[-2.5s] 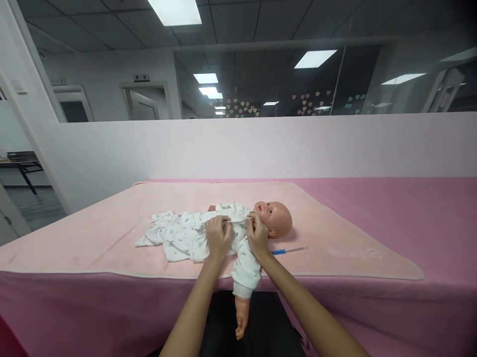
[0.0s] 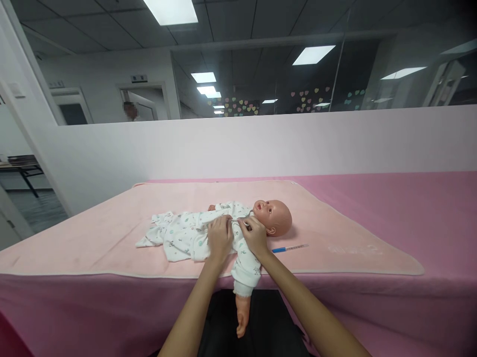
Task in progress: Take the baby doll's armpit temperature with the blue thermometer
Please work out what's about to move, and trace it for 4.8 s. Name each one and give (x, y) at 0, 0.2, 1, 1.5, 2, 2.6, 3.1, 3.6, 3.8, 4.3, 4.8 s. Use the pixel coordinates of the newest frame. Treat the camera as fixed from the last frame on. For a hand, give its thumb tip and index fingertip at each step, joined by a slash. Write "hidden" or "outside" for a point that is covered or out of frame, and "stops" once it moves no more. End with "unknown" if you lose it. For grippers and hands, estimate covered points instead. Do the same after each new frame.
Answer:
left hand: (231, 221)/(233, 221) (232, 221)/(233, 222) (228, 221)/(228, 218) (226, 225)/(229, 223) (214, 232)/(217, 227) (211, 229)/(215, 228) (213, 231)/(216, 228) (213, 229)/(213, 226) (212, 228)/(212, 225) (211, 220)/(216, 214) (228, 204)/(225, 214)
right hand: (240, 221)/(241, 227) (240, 221)/(240, 227) (243, 220)/(243, 228) (243, 220)/(244, 228) (244, 219)/(245, 230) (243, 220)/(244, 229) (244, 220)/(245, 230) (244, 220)/(245, 230) (244, 220)/(245, 231) (255, 222)/(253, 221) (308, 248)/(302, 250)

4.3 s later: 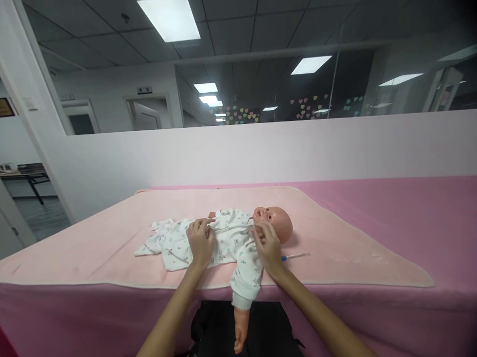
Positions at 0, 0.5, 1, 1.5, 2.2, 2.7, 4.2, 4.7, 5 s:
blue-tipped thermometer: (291, 257) (291, 257) (258, 215) hidden hidden hidden hidden hidden hidden
left hand: (210, 228)/(216, 222) (228, 211)/(225, 221) (232, 193)/(227, 200) (226, 214)/(229, 208) (230, 207)/(229, 206) (225, 208)/(220, 215) (222, 210)/(219, 217) stops
right hand: (255, 230)/(253, 228) (310, 257)/(304, 259) (271, 213)/(269, 218) unknown

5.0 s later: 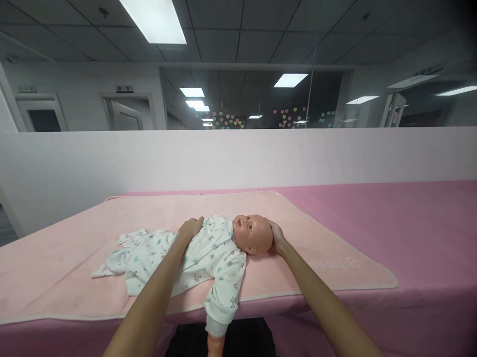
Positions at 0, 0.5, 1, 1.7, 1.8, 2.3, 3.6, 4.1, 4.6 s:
blue-tipped thermometer: hidden hidden hidden hidden hidden hidden hidden (227, 209) (211, 202)
left hand: (202, 219)/(200, 227) (202, 219)/(199, 227) (202, 219)/(200, 228) (202, 219)/(200, 228) (202, 219)/(200, 228) (202, 219)/(200, 227) (209, 213)/(211, 223) (217, 220)/(218, 214) (225, 226)/(226, 229)

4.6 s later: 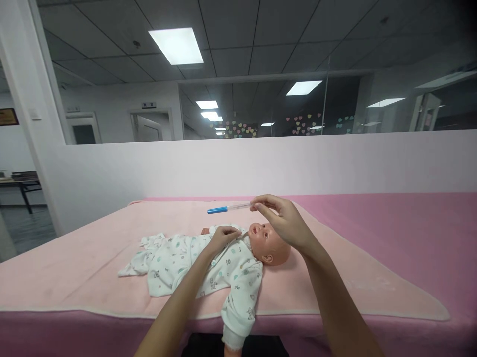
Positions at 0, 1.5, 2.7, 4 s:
blue-tipped thermometer: (231, 207) (294, 276) stops
left hand: (242, 232)/(242, 235) (237, 235)/(237, 230) (235, 239)/(235, 233) (228, 249)/(231, 238)
right hand: (259, 207)/(252, 210) (242, 240)/(233, 234) (242, 242)/(236, 234) (241, 241)/(236, 242)

